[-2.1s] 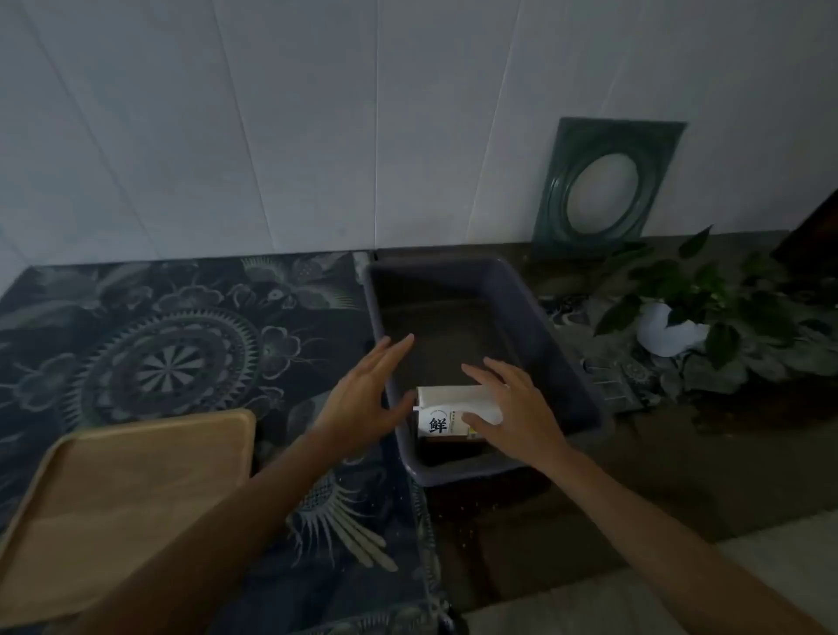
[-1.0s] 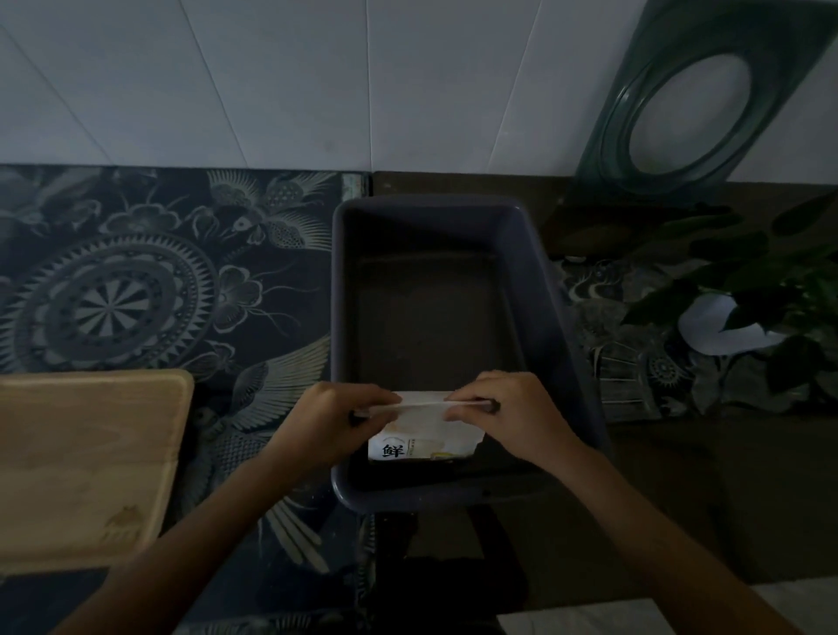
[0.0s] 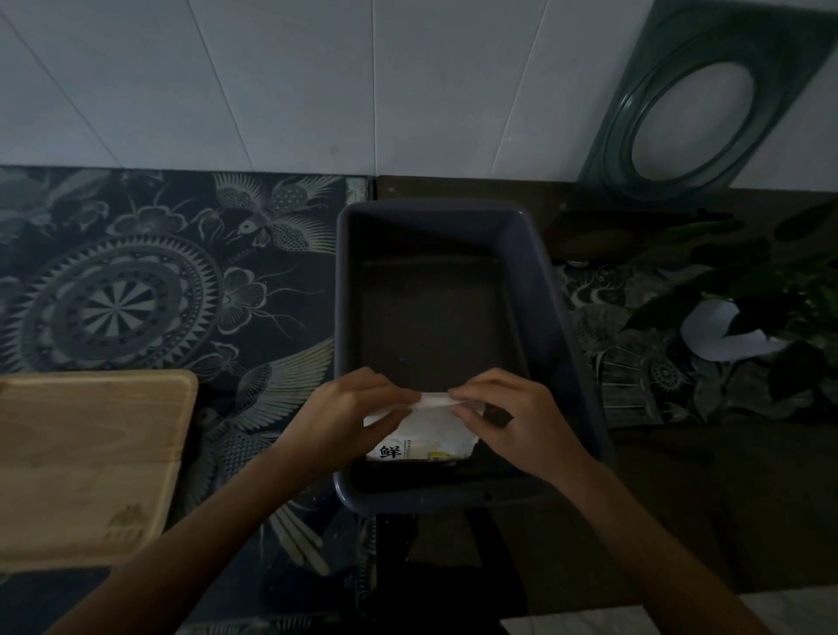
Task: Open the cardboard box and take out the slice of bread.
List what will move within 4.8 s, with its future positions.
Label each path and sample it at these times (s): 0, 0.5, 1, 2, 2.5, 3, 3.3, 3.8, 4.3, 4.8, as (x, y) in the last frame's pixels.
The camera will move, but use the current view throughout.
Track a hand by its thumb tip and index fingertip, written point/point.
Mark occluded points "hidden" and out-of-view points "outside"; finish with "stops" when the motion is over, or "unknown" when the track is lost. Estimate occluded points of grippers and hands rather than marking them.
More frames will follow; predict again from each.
white paper bread bag: (423, 428) (424, 430) (420, 416) (416, 414) (420, 415) (422, 416) (421, 412) (415, 412) (393, 445) (415, 434)
slice of brown bread: hidden hidden (401, 469) (401, 469) hidden hidden hidden (390, 476) (409, 498) (412, 506)
slice of brown bread: hidden hidden hidden hidden hidden hidden hidden (389, 458) (415, 471) (420, 479)
slice of brown bread: hidden hidden hidden hidden hidden hidden hidden (389, 440) (421, 453) (426, 464)
slice of brown bread: hidden hidden hidden hidden hidden hidden hidden (390, 424) (424, 436) (430, 449)
left hand: (408, 412)/(419, 393) (406, 396)/(410, 398) (405, 369)/(413, 372) (406, 372)/(412, 368) (398, 366)/(406, 363) (401, 369)/(408, 363) (401, 367)/(408, 362) (397, 376)/(402, 370) (380, 403)/(394, 378) (353, 504)/(383, 385)
right hand: (458, 406)/(451, 388) (451, 395)/(445, 371) (421, 473)/(419, 475) (406, 425)/(390, 412) (393, 455)/(395, 401) (403, 447)/(407, 403) (404, 477)/(407, 404) (404, 474)/(396, 398) (428, 484)/(446, 422) (425, 503)/(465, 375)

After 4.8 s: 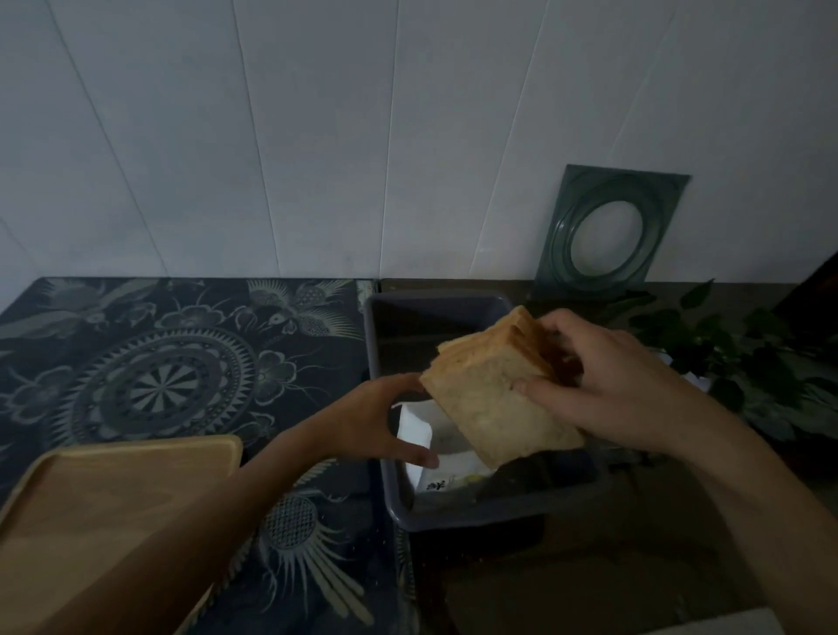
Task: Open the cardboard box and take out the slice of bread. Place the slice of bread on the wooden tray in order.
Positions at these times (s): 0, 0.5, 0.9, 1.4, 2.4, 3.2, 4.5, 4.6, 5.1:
slice of brown bread: (500, 402) (436, 399) (338, 429) (159, 471) (145, 550) (145, 548) outside outside outside
slice of brown bread: (501, 389) (433, 391) hidden hidden hidden hidden (158, 549) stops
slice of brown bread: (504, 380) (436, 386) hidden hidden hidden hidden hidden hidden hidden
slice of brown bread: (505, 371) (436, 380) hidden hidden hidden hidden hidden hidden hidden
left hand: (439, 458)/(445, 384) (398, 425)/(399, 379) (297, 447)/(301, 409) (118, 479)/(136, 454) (113, 553)/(129, 540) (107, 561)/(115, 538) outside outside outside
right hand: (513, 383)/(515, 338) (458, 375)/(457, 342) (362, 406)/(362, 387) (182, 455)/(195, 447) (161, 535)/(165, 536) (163, 541)/(186, 521) (38, 562)/(56, 550) (43, 564)/(44, 551) (38, 558)/(56, 548)

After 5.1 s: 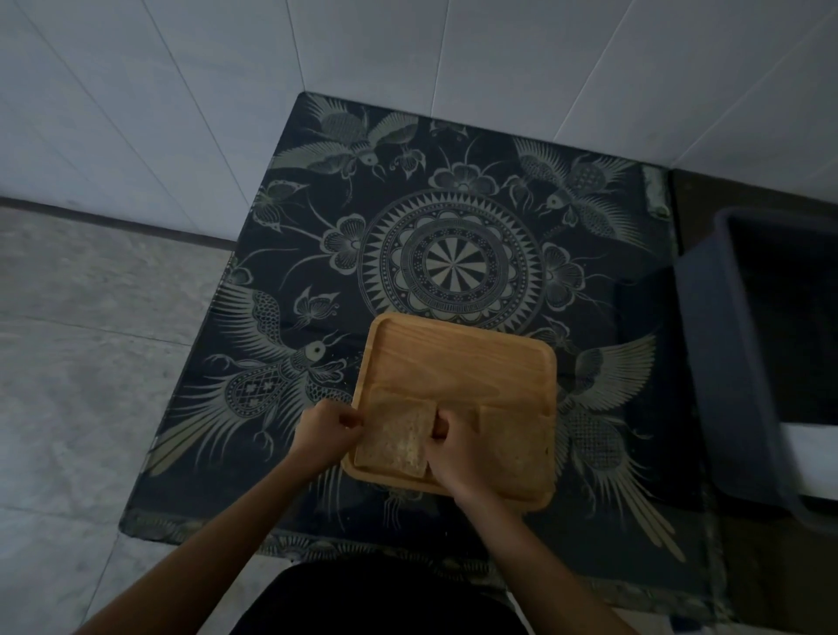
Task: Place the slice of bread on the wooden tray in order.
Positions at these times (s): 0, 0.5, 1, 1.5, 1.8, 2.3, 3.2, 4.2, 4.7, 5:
slice of brown bread: (516, 448) (516, 448) (516, 448) (516, 448) (516, 450) (514, 449) (470, 393) (411, 357) stops
left hand: (357, 432)/(363, 435) (358, 428)/(366, 432) (390, 400)/(386, 396) (472, 416)/(475, 418) (489, 437)/(487, 436) (491, 448)/(492, 435) (441, 396)/(443, 382) (386, 348)/(382, 344) (381, 345)/(382, 343) (382, 347)/(384, 354)
right hand: (422, 425)/(424, 416) (427, 431)/(431, 408) (458, 414)/(451, 406) (576, 422)/(564, 418) (565, 444)/(552, 437) (546, 447)/(541, 436) (490, 394)/(499, 381) (435, 358)/(445, 352) (435, 359)/(447, 344) (434, 358)/(448, 339)

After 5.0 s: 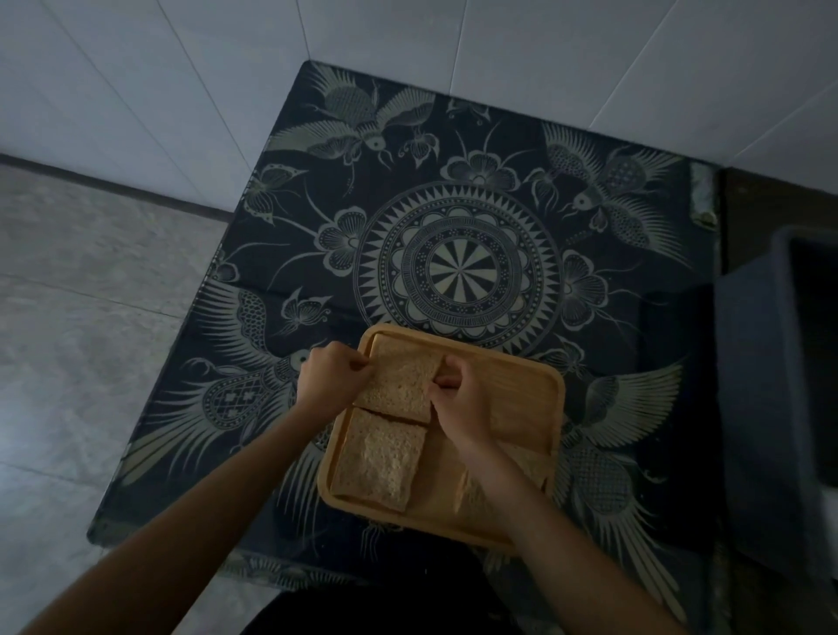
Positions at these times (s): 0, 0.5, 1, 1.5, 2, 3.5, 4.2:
slice of brown bread: (499, 486) (499, 486) (499, 486) (499, 484) (494, 493) (517, 428) (507, 406)
left hand: (370, 367)/(372, 374) (405, 381)/(397, 368) (472, 443)/(463, 424) (484, 481)/(475, 467) (476, 497)/(470, 484) (487, 427)/(499, 423) (480, 406)/(485, 395)
right hand: (427, 380)/(445, 358) (486, 394)/(508, 373) (549, 443)/(564, 428) (535, 493)/(539, 483) (527, 503)/(533, 488) (546, 432)/(548, 431) (548, 413)/(544, 404)

